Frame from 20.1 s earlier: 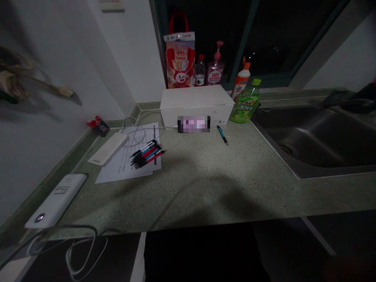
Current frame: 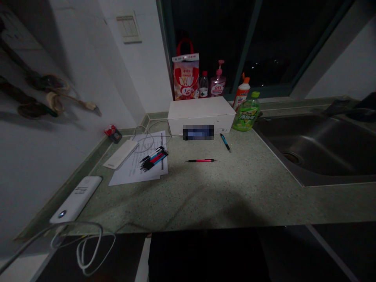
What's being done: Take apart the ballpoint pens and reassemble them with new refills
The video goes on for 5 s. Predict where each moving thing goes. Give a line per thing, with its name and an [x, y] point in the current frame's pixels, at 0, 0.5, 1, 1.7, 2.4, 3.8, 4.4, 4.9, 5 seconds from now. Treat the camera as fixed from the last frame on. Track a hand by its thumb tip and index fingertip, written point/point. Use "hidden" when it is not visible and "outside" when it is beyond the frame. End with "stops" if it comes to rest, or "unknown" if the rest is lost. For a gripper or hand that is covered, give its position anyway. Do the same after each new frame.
red ballpoint pen: [201, 161] [201, 161] [201, 161] [202, 162] [201, 157] [228, 140] stops
blue ballpoint pen: [157, 160] [157, 160] [157, 160] [157, 160] [157, 160] [157, 160] [157, 159] [188, 158] [196, 159]

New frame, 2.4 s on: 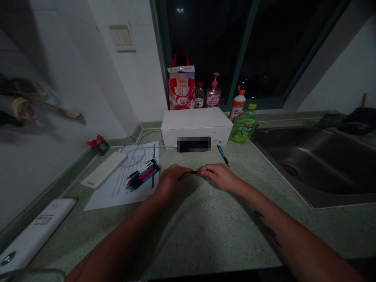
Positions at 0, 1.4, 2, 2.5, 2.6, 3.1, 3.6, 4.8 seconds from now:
red ballpoint pen: [199, 172] [227, 153] [227, 154] stops
blue ballpoint pen: [146, 178] [146, 178] [148, 176] [184, 174] [193, 176] [196, 172] [195, 173] [196, 175]
left hand: [188, 173]/[192, 172] [177, 168]/[177, 164] [146, 175]/[146, 176] [174, 176]/[175, 177] [185, 179]/[187, 178] [185, 172]/[188, 171] [185, 170]/[186, 180] [190, 178]/[192, 176]
right hand: [201, 172]/[200, 176] [227, 154]/[229, 154] [229, 157]/[232, 155] [202, 169]/[200, 164] [196, 177]/[193, 173] [202, 172]/[199, 172] [202, 173]/[198, 171] [198, 176]/[197, 176]

